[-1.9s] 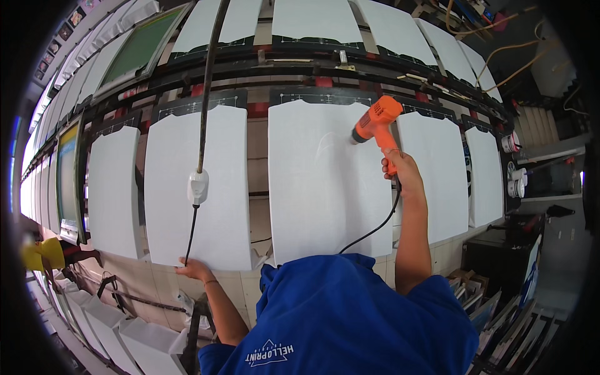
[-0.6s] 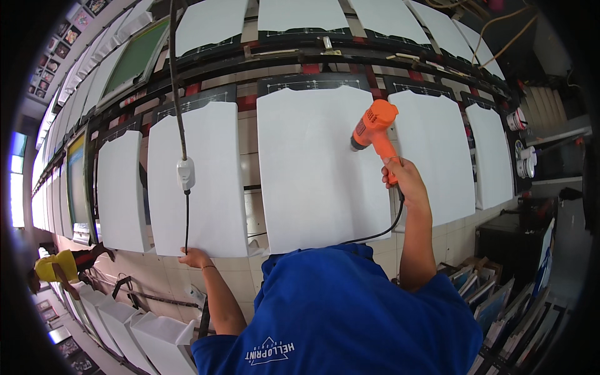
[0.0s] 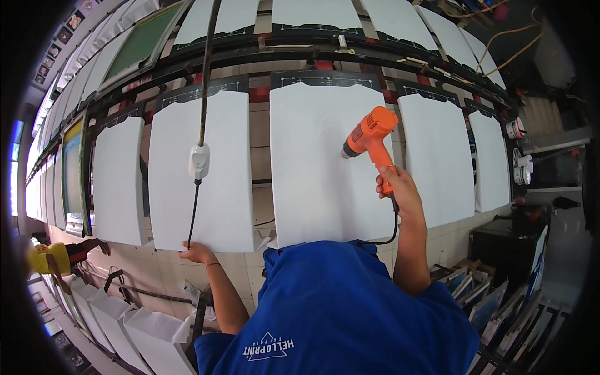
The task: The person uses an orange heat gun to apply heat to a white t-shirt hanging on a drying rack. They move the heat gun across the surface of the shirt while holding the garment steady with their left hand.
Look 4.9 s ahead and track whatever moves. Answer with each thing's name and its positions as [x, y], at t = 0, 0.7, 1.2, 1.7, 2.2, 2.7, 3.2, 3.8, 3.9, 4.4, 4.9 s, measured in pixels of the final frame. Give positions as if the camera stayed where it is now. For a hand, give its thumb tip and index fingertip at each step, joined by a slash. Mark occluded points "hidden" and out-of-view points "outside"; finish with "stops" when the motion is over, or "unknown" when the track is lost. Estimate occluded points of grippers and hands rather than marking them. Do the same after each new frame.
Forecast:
orange heat gun: [372, 134] [356, 140] [350, 142] [368, 149] [341, 152] [378, 158] [332, 167] [404, 175] [410, 177] [311, 183] [406, 186]
power cord with white plug socket: [199, 161] [198, 159] [197, 156] [197, 157] [197, 154] [195, 153] [197, 148] [197, 148] [196, 149] [202, 144] [208, 143]
right hand: [381, 169]/[378, 174] [369, 177]/[366, 182] [361, 181]/[358, 185] [377, 186]/[374, 191] [354, 192]/[351, 197] [386, 196]/[383, 200] [347, 208]/[343, 210] [404, 208]/[400, 211] [407, 208]/[402, 213] [326, 224]/[323, 225] [402, 214]/[397, 219]

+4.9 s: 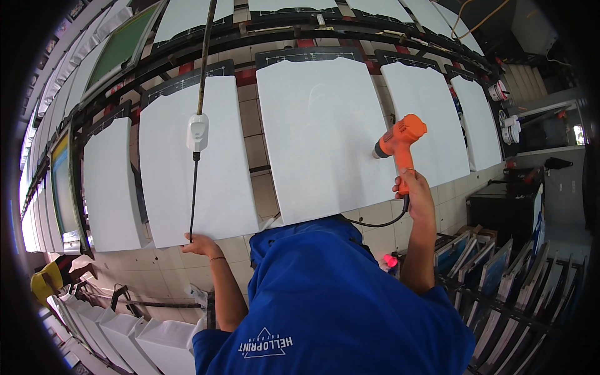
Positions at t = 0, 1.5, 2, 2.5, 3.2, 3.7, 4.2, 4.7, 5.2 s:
orange heat gun: [401, 141] [397, 147] [401, 159] [380, 147] [372, 158] [372, 154] [352, 163] [337, 153] [311, 171]
power cord with white plug socket: [197, 132] [195, 131] [193, 132] [194, 129] [169, 127] [175, 129] [149, 154] [146, 129] [167, 119]
left hand: [185, 234]/[182, 244] [184, 234]/[181, 244] [183, 234]/[181, 243] [185, 234]/[183, 243] [174, 238]/[168, 246] [174, 236]/[168, 243] [157, 247]/[153, 248] [147, 230]/[150, 229] [150, 228]/[153, 227]
right hand: [403, 168]/[398, 174] [402, 180]/[398, 184] [404, 194]/[400, 198] [394, 181]/[389, 185] [390, 196]/[387, 199] [383, 194]/[380, 196] [369, 202]/[367, 205] [349, 195]/[347, 199] [330, 216]/[329, 218]

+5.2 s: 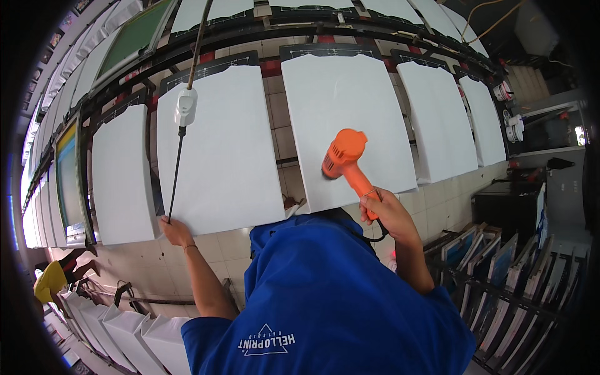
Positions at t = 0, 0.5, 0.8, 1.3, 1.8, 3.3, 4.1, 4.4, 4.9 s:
orange heat gun: [345, 156] [345, 148] [347, 121] [373, 120] [352, 138] [201, 71] [213, 72] [209, 81] [220, 86]
power cord with white plug socket: [186, 107] [190, 113] [189, 116] [187, 117] [152, 149] [117, 173] [116, 173] [123, 179] [119, 173]
left hand: [164, 218]/[167, 217] [164, 218]/[168, 219] [165, 217]/[168, 218] [166, 217]/[166, 216] [143, 246]/[141, 244] [114, 237]/[112, 243] stops
right hand: [364, 198]/[361, 202] [357, 191]/[354, 193] [352, 165]/[349, 167] [373, 161]/[369, 163] [362, 177]/[356, 176] [205, 94]/[212, 103] [215, 100]/[222, 107] [217, 102]/[225, 111] [220, 117]/[228, 124]

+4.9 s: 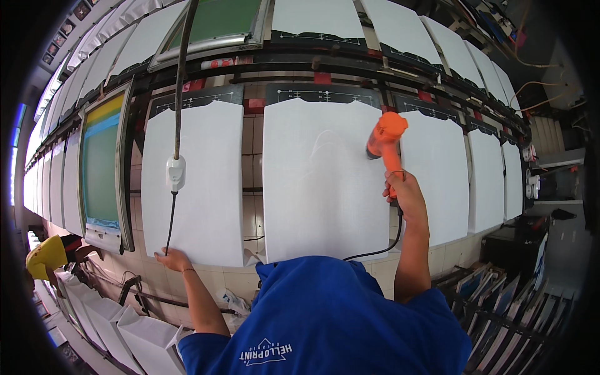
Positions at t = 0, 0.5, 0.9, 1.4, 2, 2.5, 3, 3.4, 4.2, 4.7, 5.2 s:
orange heat gun: [387, 138] [349, 114] [332, 120] [318, 126] [297, 110] [322, 112] [288, 144] [304, 155] [333, 117] [347, 111] [370, 137]
power cord with white plug socket: [175, 173] [185, 178] [185, 175] [186, 174] [192, 178] [192, 175] [193, 164] [196, 164] [182, 179] [187, 175] [183, 173]
right hand: [388, 171]/[387, 176] [359, 148]/[358, 155] [352, 148]/[353, 156] [342, 159]/[344, 165] [316, 146]/[320, 153] [336, 144]/[337, 151] [314, 180]/[316, 183] [321, 197]/[323, 199] [345, 151]/[346, 159] [354, 145]/[355, 153] [379, 169]/[378, 177]

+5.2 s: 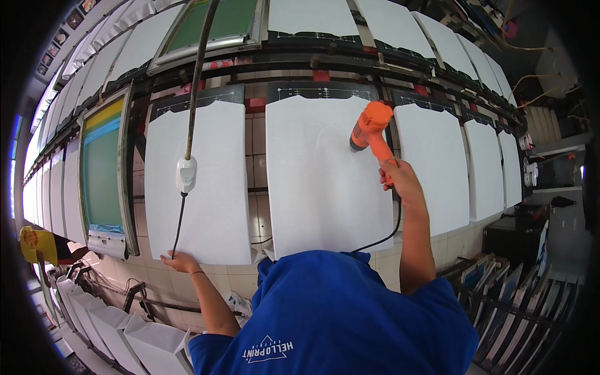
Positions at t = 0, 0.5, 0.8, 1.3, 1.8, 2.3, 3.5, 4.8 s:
orange heat gun: [371, 128] [368, 145] [382, 151] [344, 155] [343, 160] [377, 167] [398, 178] [309, 202]
power cord with white plug socket: [186, 174] [184, 172] [185, 168] [188, 167] [183, 162] [186, 162] [175, 163] [187, 143]
right hand: [381, 159]/[381, 167] [386, 178]/[384, 185] [383, 183]/[381, 190] [357, 193]/[355, 198] [355, 201]/[352, 204] [384, 204]/[381, 206] [399, 214]/[394, 216] [330, 238]/[327, 240]

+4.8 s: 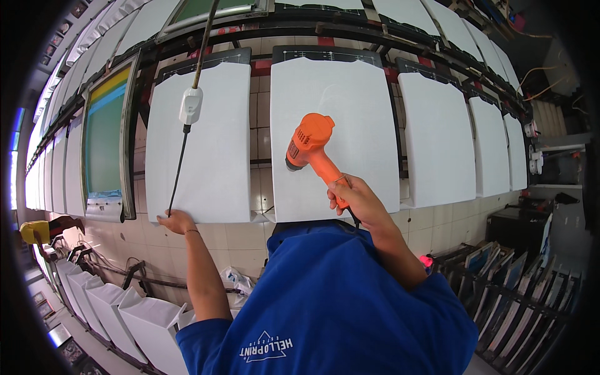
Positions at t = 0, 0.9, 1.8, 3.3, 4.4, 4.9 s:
orange heat gun: [312, 144] [311, 152] [328, 156] [353, 165] [390, 143] [398, 151]
right hand: [334, 182]/[331, 187] [334, 194]/[331, 197] [350, 197]/[346, 201] [377, 201]/[376, 206] [399, 184]/[395, 188] [406, 192]/[402, 195]

